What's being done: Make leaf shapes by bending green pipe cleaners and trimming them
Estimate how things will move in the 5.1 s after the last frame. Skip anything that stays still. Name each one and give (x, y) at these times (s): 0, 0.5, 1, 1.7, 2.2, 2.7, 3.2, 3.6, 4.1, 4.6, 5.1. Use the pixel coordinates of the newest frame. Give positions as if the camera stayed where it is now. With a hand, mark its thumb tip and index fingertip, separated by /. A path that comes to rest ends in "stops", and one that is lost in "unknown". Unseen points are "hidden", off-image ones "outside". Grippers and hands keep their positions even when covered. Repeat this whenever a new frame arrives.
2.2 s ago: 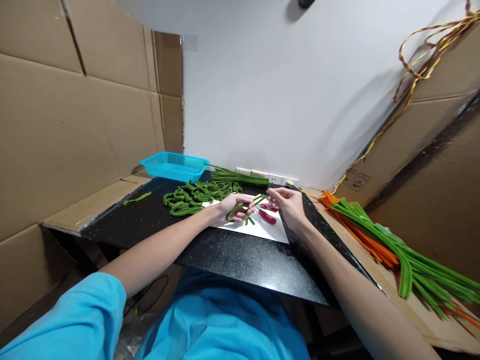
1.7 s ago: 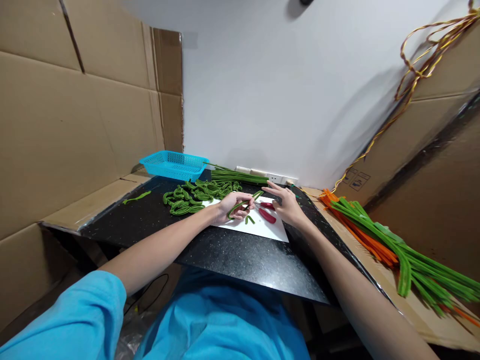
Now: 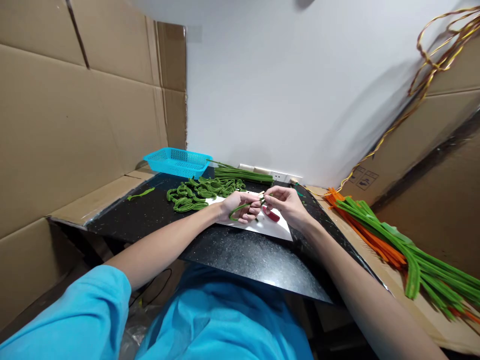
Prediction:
green pipe cleaner: (247, 205) (249, 206) (254, 205) (262, 204) (269, 199) (275, 191) (268, 191) (272, 188) (272, 187) (267, 196) (270, 190)
left hand: (262, 201)/(253, 206) (265, 200)/(261, 208) (262, 195)/(266, 206) (265, 203)/(265, 211) (267, 201)/(258, 214) (264, 193)/(265, 206) (262, 198)/(260, 190) (259, 191)/(257, 191) (259, 189)/(256, 190) (264, 197)/(263, 198) (258, 191)/(258, 194)
right hand: (264, 198)/(264, 198) (266, 195)/(264, 193) (273, 190)/(272, 186) (273, 191)/(272, 189) (280, 189)/(280, 185) (295, 183)/(297, 182) (284, 187)/(286, 183) (291, 181)/(294, 176) (289, 182)/(293, 178) (282, 185)/(283, 182) (286, 181)/(289, 179)

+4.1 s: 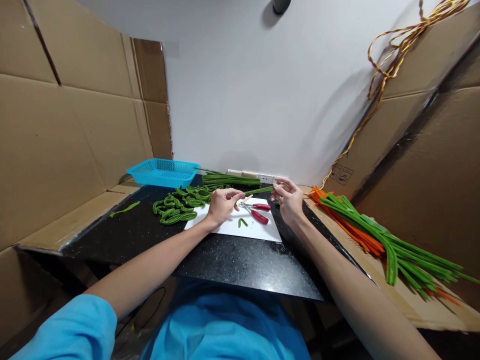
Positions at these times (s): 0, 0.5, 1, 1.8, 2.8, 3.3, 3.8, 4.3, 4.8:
green pipe cleaner: (257, 191) (253, 200) (256, 194) (251, 190) (247, 196) (251, 196) (247, 196) stops
left hand: (245, 194)/(243, 195) (251, 201)/(250, 203) (245, 196)/(245, 199) (242, 193)/(242, 195) (244, 194)/(243, 196) (247, 198)/(247, 201) (246, 196)/(246, 199) (241, 194)/(241, 196) (244, 196)/(243, 199)
right hand: (273, 185)/(276, 180) (266, 188)/(267, 185) (269, 184)/(272, 182) (252, 194)/(250, 188) (250, 198)/(248, 194) (254, 194)/(253, 197) (252, 199)/(245, 195) (251, 199)/(243, 192) (249, 205)/(243, 205)

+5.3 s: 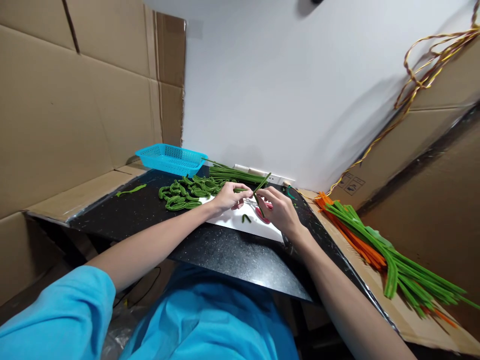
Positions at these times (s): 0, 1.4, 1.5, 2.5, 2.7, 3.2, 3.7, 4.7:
left hand: (255, 191)/(252, 197) (254, 199)/(253, 200) (253, 200)/(254, 201) (256, 196)/(253, 199) (254, 195)/(253, 198) (257, 195)/(254, 197) (252, 188)/(253, 188) (257, 208)/(256, 207)
right hand: (259, 197)/(253, 195) (253, 194)/(256, 208) (253, 193)/(255, 208) (258, 199)/(253, 201) (255, 194)/(254, 202) (255, 193)/(259, 205) stops

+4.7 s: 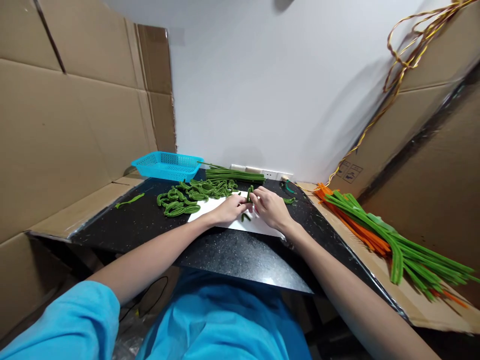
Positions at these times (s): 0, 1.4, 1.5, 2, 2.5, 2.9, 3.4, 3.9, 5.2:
left hand: (255, 206)/(254, 205) (256, 197)/(255, 193) (256, 197)/(255, 195) (255, 198)/(255, 199) (254, 198)/(255, 198) (250, 194)/(251, 193) (250, 193)/(250, 193) (248, 192)/(248, 190) (248, 189)/(248, 188)
right hand: (251, 194)/(254, 205) (251, 188)/(256, 199) (253, 187)/(255, 189) (259, 185)/(266, 176) (257, 187)/(258, 186) (251, 192)/(251, 189) (249, 195)/(250, 194) (249, 195)/(250, 191) (245, 197)/(246, 199)

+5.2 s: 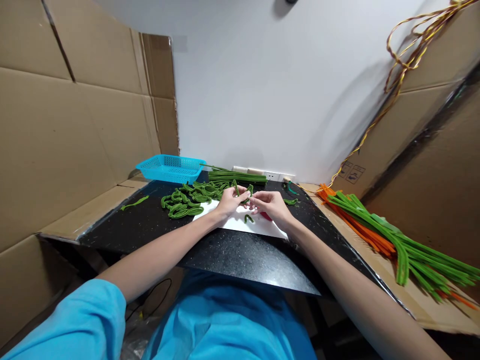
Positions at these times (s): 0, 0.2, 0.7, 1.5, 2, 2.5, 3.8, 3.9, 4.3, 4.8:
green pipe cleaner: (247, 194) (248, 196) (248, 197) (249, 203) (250, 205) (250, 206) (250, 200) stops
left hand: (250, 191)/(251, 190) (253, 192)/(254, 192) (253, 194)/(253, 193) (253, 198)/(253, 196) (255, 203)/(255, 201) (255, 204)/(255, 203) (258, 200)/(258, 201) (257, 199)/(257, 201) (255, 196)/(256, 196) (254, 194)/(254, 194)
right hand: (248, 199)/(249, 201) (249, 197)/(251, 201) (251, 195)/(253, 197) (250, 202)/(250, 198) (253, 203)/(249, 201) (254, 204)/(249, 201) (253, 196)/(255, 193) stops

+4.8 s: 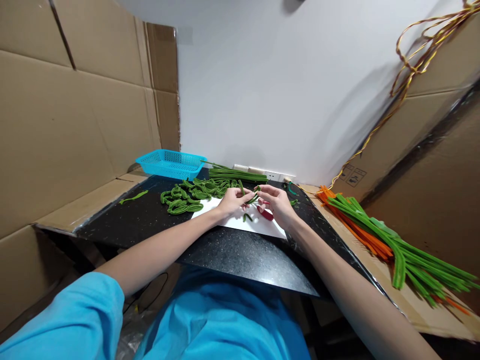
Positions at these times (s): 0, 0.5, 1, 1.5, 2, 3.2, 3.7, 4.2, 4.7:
right hand: (256, 193)/(256, 191) (256, 193)/(257, 192) (255, 193)/(255, 189) (256, 194)/(255, 185) (256, 197)/(260, 191) (256, 193)/(258, 195) (259, 195)/(257, 196) (258, 198)/(259, 200) (262, 198)/(263, 198)

